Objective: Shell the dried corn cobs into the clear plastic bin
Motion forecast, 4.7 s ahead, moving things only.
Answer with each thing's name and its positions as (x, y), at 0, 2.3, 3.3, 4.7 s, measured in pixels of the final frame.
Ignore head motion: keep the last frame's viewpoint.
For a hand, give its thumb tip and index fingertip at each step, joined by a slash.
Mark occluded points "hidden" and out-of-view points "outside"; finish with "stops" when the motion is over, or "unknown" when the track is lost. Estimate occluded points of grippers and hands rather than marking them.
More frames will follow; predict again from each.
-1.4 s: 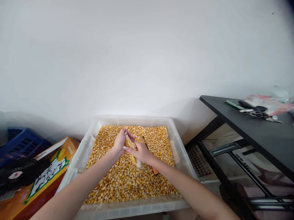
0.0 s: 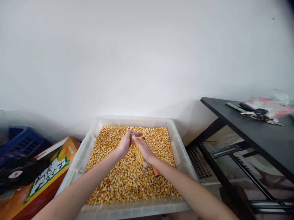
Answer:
dried corn cob: (139, 152) (138, 148) (135, 145) (132, 141)
left hand: (133, 128)/(138, 135) (132, 126)/(135, 130) (128, 123)/(130, 126) (121, 121)/(125, 124)

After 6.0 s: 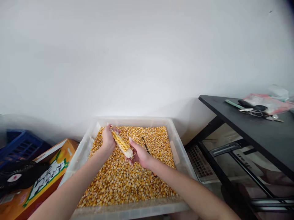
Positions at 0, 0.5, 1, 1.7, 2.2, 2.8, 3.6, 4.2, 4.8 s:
dried corn cob: (122, 144) (122, 146) (124, 149) (125, 151) (125, 150) (126, 154) (122, 147) (123, 149) (123, 149)
left hand: (112, 124)/(113, 127) (111, 122)/(112, 129) (114, 124)/(115, 131) (116, 124)/(116, 132) (117, 124)/(115, 132) (121, 126)/(119, 135) (112, 123)/(111, 131) (116, 125)/(115, 133) (116, 124)/(115, 133)
right hand: (130, 140)/(125, 152) (128, 143)/(125, 156) (127, 145)/(125, 151) (130, 141)/(121, 153) unknown

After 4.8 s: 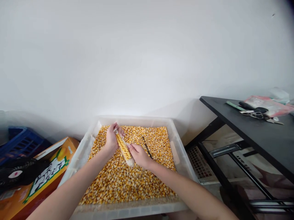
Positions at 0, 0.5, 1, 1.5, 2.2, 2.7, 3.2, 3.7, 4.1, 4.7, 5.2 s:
left hand: (117, 123)/(116, 131) (115, 122)/(114, 131) (110, 122)/(109, 129) (114, 123)/(113, 131) (112, 123)/(111, 130) (114, 124)/(114, 130) (115, 124)/(113, 131) (115, 124)/(114, 131) (118, 125)/(118, 132) stops
right hand: (128, 145)/(130, 153) (128, 143)/(129, 152) (130, 142)/(131, 151) (127, 147)/(131, 154) (130, 141)/(128, 149) (125, 148)/(119, 151) (128, 146)/(126, 158) (120, 156)/(123, 152) (118, 163)/(123, 152) (124, 150)/(123, 156) (128, 147)/(125, 156)

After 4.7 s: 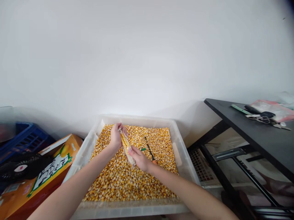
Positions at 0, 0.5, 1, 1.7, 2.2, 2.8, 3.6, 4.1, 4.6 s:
dried corn cob: (127, 148) (128, 148) (127, 148) (128, 149) (128, 149) (129, 150) (130, 152) (135, 149) (145, 132)
right hand: (128, 149)/(127, 154) (131, 146)/(128, 155) (126, 153)/(127, 154) (129, 146)/(128, 153) (132, 144)/(126, 154) (123, 155)/(126, 153) (133, 142)/(128, 153) (127, 148)/(132, 154) (149, 129)/(144, 131)

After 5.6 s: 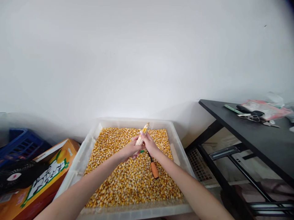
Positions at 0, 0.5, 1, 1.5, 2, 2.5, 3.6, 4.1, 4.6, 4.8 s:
left hand: (147, 147)/(145, 143) (147, 147)/(144, 142) (147, 147)/(144, 144) (147, 146)/(143, 147) (146, 149)/(143, 149) (148, 149)/(144, 149) (147, 150)/(146, 146) (148, 150)/(147, 144) (146, 151)/(147, 149) (147, 152)/(148, 148)
right hand: (141, 133)/(138, 135) (139, 134)/(139, 136) (142, 132)/(140, 136) (144, 132)/(140, 134) (143, 132)/(141, 138) (146, 131)/(141, 138) (147, 130)/(142, 138) (146, 131)/(143, 139) (145, 131)/(141, 141) (147, 131)/(143, 140)

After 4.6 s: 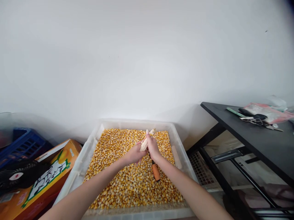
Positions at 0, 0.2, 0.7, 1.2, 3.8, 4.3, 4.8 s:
left hand: (148, 153)/(149, 150) (149, 153)/(149, 149) (148, 153)/(148, 143) (148, 153)/(149, 148) outside (148, 153)/(146, 151) (146, 150)/(142, 147)
right hand: (147, 132)/(143, 142) (149, 132)/(145, 142) (149, 132)/(144, 141) (145, 133)/(143, 142) outside unknown

